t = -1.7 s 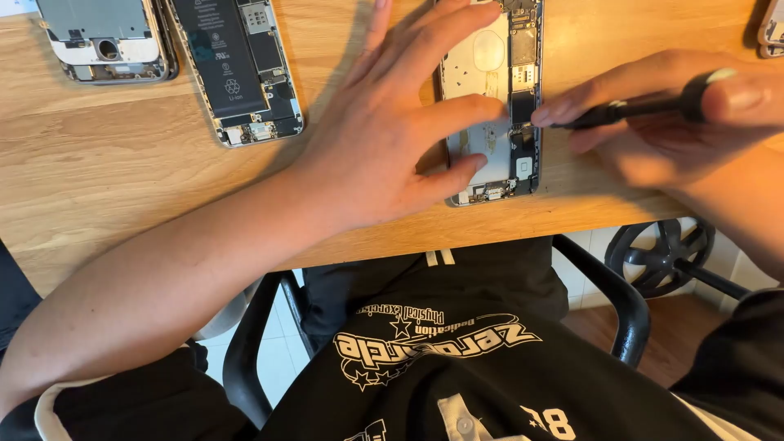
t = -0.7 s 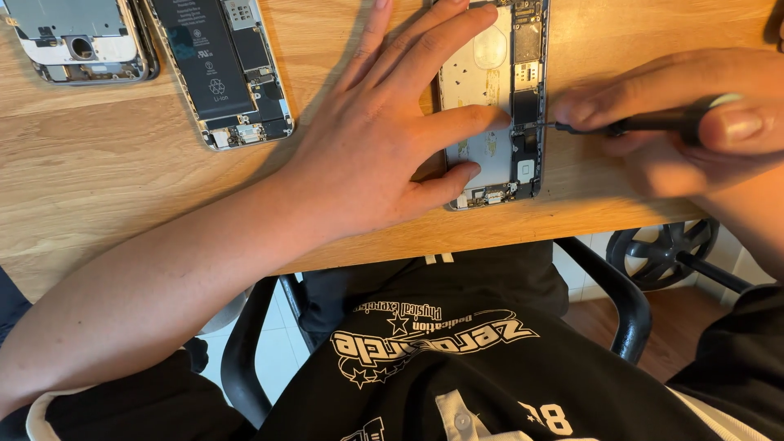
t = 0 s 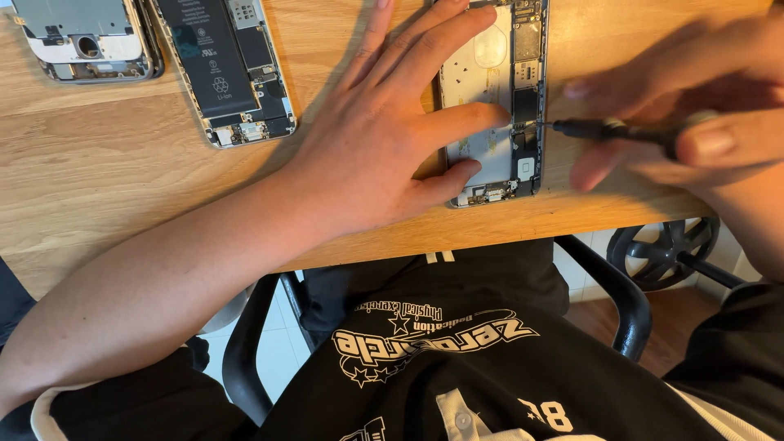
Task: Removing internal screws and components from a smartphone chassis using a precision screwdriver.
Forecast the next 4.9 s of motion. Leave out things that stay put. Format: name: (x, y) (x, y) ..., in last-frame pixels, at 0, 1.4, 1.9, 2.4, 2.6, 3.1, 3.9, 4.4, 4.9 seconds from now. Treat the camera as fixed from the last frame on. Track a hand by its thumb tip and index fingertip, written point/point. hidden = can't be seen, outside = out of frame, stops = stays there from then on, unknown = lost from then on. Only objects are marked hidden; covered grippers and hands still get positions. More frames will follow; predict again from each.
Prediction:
black precision screwdriver: (625, 131) (597, 53) (577, 48) (594, 44) (635, 69) (620, 84) (612, 86) (616, 202) (605, 194)
left hand: (473, 162)/(492, 124) (477, 172)/(476, 17) (478, 170)/(476, 13) (485, 161)/(472, 65) (495, 134)/(485, 115) (494, 123)/(487, 121) (493, 156)/(502, 96) (469, 137)/(489, 91) (471, 139)/(489, 94)
right hand: (646, 160)/(610, 116) (561, 68)/(545, 78) (521, 66)/(529, 72) (560, 78)/(528, 79) (555, 95)/(535, 79) (560, 133)/(528, 97) (558, 123)/(527, 101) (680, 232)/(545, 183) (659, 207)/(536, 183)

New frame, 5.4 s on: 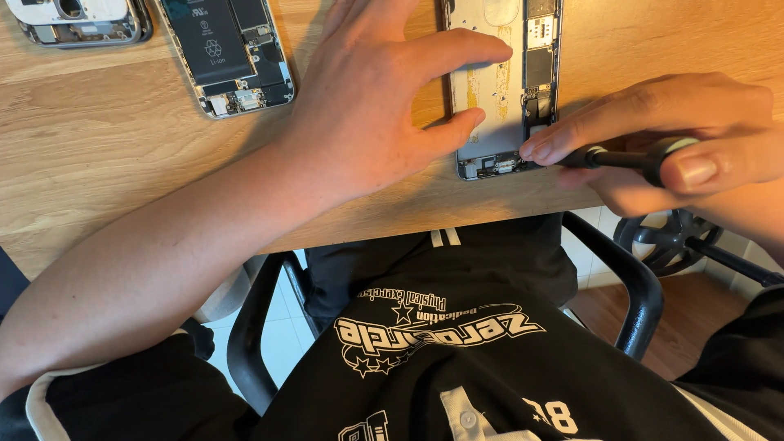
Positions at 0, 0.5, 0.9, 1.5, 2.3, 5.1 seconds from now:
black precision screwdriver: (612, 159) (614, 177) (619, 187) (583, 166) outside hidden
open phone chassis without battery: (502, 74) (501, 73) (503, 73) (505, 67) (503, 66) (506, 53)
left hand: (482, 110)/(501, 54) (481, 113)/(501, 55) (480, 108)/(501, 35) (483, 113)/outside (480, 121)/outside (489, 123)/outside
right hand: (665, 176)/(552, 148) (666, 211)/(586, 169) (675, 227)/(586, 180) (620, 187)/(540, 155) outside/(509, 59) unknown

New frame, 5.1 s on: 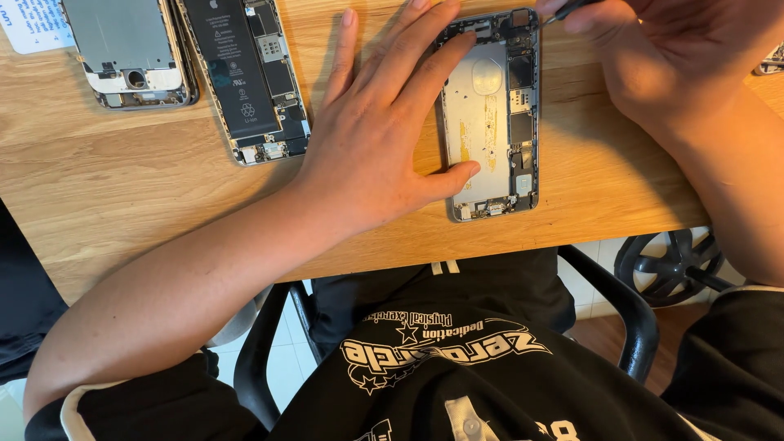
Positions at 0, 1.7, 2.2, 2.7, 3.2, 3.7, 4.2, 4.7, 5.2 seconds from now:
black precision screwdriver: hidden hidden (578, 22) (594, 54) (538, 123) (586, 84) (586, 87) (587, 89) (599, 98)
left hand: (479, 171)/(471, 37) (480, 170)/(474, 35) (479, 171)/(471, 36) (479, 168)/(469, 36) (478, 169)/(474, 35) (497, 156)/(495, 153) (497, 151)/(495, 150) (497, 155)/(496, 154) (482, 231)/(513, 73)

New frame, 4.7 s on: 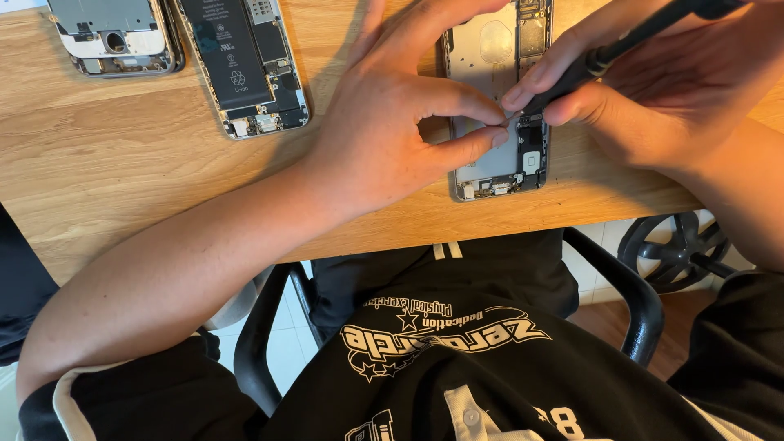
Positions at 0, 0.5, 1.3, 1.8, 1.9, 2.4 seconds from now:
black precision screwdriver: (606, 55) (619, 65) (564, 150) (600, 90) (595, 100) (544, 154)
open phone chassis without battery: (497, 92) (497, 87) (481, 79) (480, 83) stops
left hand: (505, 132)/(504, 130) (487, 214)/(524, 41) (472, 199)/(505, 14) (476, 180)/(498, 19) (473, 182)/(500, 20) (472, 189)/(501, 19)
right hand: (538, 92)/(543, 87) (561, 106)/(547, 98) (576, 174)/(512, 160) (562, 139)/(570, 70) (557, 141)/(555, 108) (521, 193)/(574, 158)

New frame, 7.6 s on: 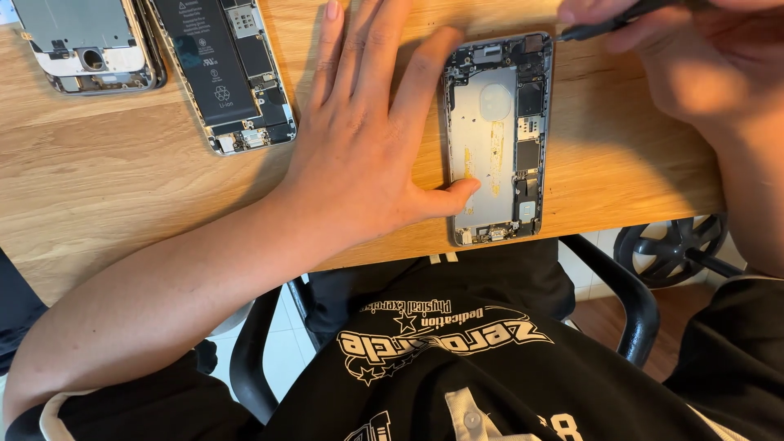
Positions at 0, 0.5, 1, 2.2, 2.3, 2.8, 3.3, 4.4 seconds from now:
black precision screwdriver: (619, 20) (622, 16) (601, 21) (634, 86) (634, 86) (628, 88) (622, 88) (607, 53)
open phone chassis without battery: (499, 138) (499, 138) (494, 122) (486, 109) stops
left hand: (478, 186)/(453, 35) (479, 182)/(484, 48) (479, 176)/(479, 15) (498, 131)/(481, 125) (497, 132)/(480, 126) (495, 129)/(486, 129) (496, 132)/(487, 127) (474, 175)/outside
right hand: (673, 23)/(610, 45) (687, 46)/(604, 40) (585, 46)/(565, 58) (580, 133)/(543, 102) (589, 141)/(547, 100) (575, 129)/(536, 107) (569, 132)/(534, 111) (563, 98)/(674, 3)

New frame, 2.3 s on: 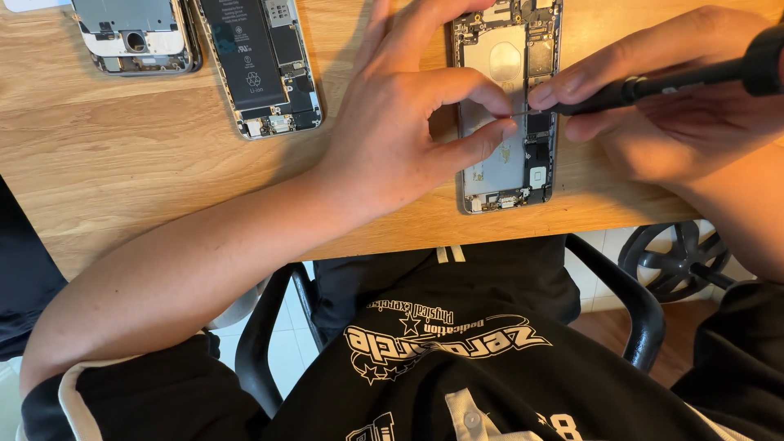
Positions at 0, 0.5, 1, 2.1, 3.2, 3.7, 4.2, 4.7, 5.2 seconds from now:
black precision screwdriver: (649, 86) (643, 88) (638, 87) (626, 53) (626, 75) (632, 86) (640, 80) (628, 99) (590, 92)
left hand: (517, 126)/(500, 120) (517, 122)/(506, 123) (517, 125)/(507, 121) (490, 171)/outside (494, 171)/outside (494, 171)/outside (493, 168)/outside (492, 170)/outside (493, 167)/(462, 5)
right hand: (605, 138)/(565, 99) (591, 126)/(553, 105) (586, 128)/(551, 109) (580, 97)/(692, 2) (606, 129)/(691, 56) (603, 133)/(691, 60) (642, 104)/(684, 74) (653, 121)/(598, 90) (617, 116)/(623, 80)

